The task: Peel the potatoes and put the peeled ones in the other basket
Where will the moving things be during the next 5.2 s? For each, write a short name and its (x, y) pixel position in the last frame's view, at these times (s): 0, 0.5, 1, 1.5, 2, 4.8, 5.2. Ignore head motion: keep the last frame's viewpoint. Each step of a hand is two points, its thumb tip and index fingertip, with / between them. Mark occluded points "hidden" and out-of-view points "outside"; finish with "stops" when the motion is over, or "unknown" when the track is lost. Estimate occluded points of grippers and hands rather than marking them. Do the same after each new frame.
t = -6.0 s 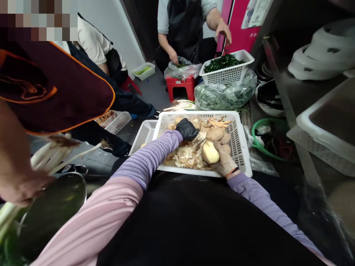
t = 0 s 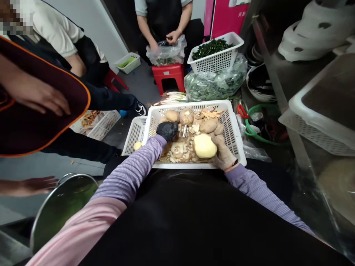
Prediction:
metal vegetable peeler: (184, 131) (204, 148) (186, 134) (195, 139) (198, 149) (185, 150) (180, 146)
left hand: (180, 123)/(174, 132) (196, 133)/(187, 137) (186, 125)/(179, 130) (186, 126)/(179, 131) (190, 132)/(184, 136) (179, 146)/(176, 152) (179, 145)/(176, 156)

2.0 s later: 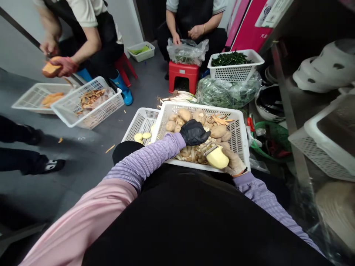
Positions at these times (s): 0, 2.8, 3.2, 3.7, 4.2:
metal vegetable peeler: (210, 149) (193, 148) (190, 144) (186, 152) (183, 160)
oval potato: hidden hidden (211, 153) (224, 161) (226, 172)
left hand: (207, 131)/(197, 134) (189, 144)/(183, 148) (190, 142)/(183, 152) unknown

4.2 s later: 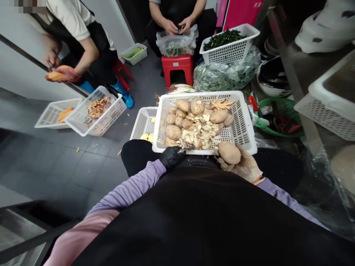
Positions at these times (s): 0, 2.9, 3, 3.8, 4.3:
metal vegetable peeler: (186, 149) (205, 117) (217, 124) (221, 127) (208, 114)
oval potato: (229, 152) hidden hidden (228, 125) (225, 123)
left hand: (187, 150)/(185, 152) (197, 118)/(197, 118) (199, 118)/(200, 117) (209, 116)/(209, 117) (199, 113)/(201, 112)

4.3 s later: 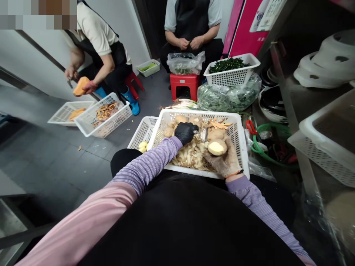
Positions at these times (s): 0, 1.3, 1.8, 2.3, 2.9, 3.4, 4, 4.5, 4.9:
metal vegetable peeler: (202, 134) (205, 147) (199, 133) (201, 137) (202, 140) (195, 130) (198, 136) (207, 144) (197, 137)
oval potato: (217, 147) hidden (212, 153) stops
left hand: (193, 132)/(196, 131) (200, 134)/(200, 135) (189, 129)/(193, 129) (195, 131)/(195, 132) (197, 131)/(198, 132) (186, 128)/(189, 127) (192, 131)/(192, 132) (197, 131)/(197, 131) (189, 130)/(190, 130)

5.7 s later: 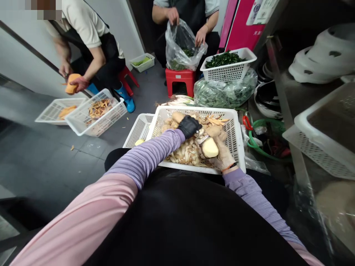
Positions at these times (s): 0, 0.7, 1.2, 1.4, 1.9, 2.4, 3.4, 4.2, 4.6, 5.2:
metal vegetable peeler: (202, 137) (192, 134) (201, 138) (195, 133) (203, 138) (197, 130) (201, 136) (195, 133) (200, 131) (208, 146)
left hand: (195, 128)/(196, 129) (186, 127)/(188, 127) (193, 128)/(193, 129) (193, 127)/(193, 127) (194, 127)/(193, 128) (187, 126)/(189, 125) (192, 127)/(194, 127) (193, 127)/(193, 128) (194, 126)/(194, 126) (198, 130)/(198, 132)
right hand: (213, 135)/(205, 137) (205, 149)/(205, 140) (214, 137)/(209, 139) (213, 137)/(209, 139) (211, 136)/(208, 136) (217, 134)/(213, 133) unknown

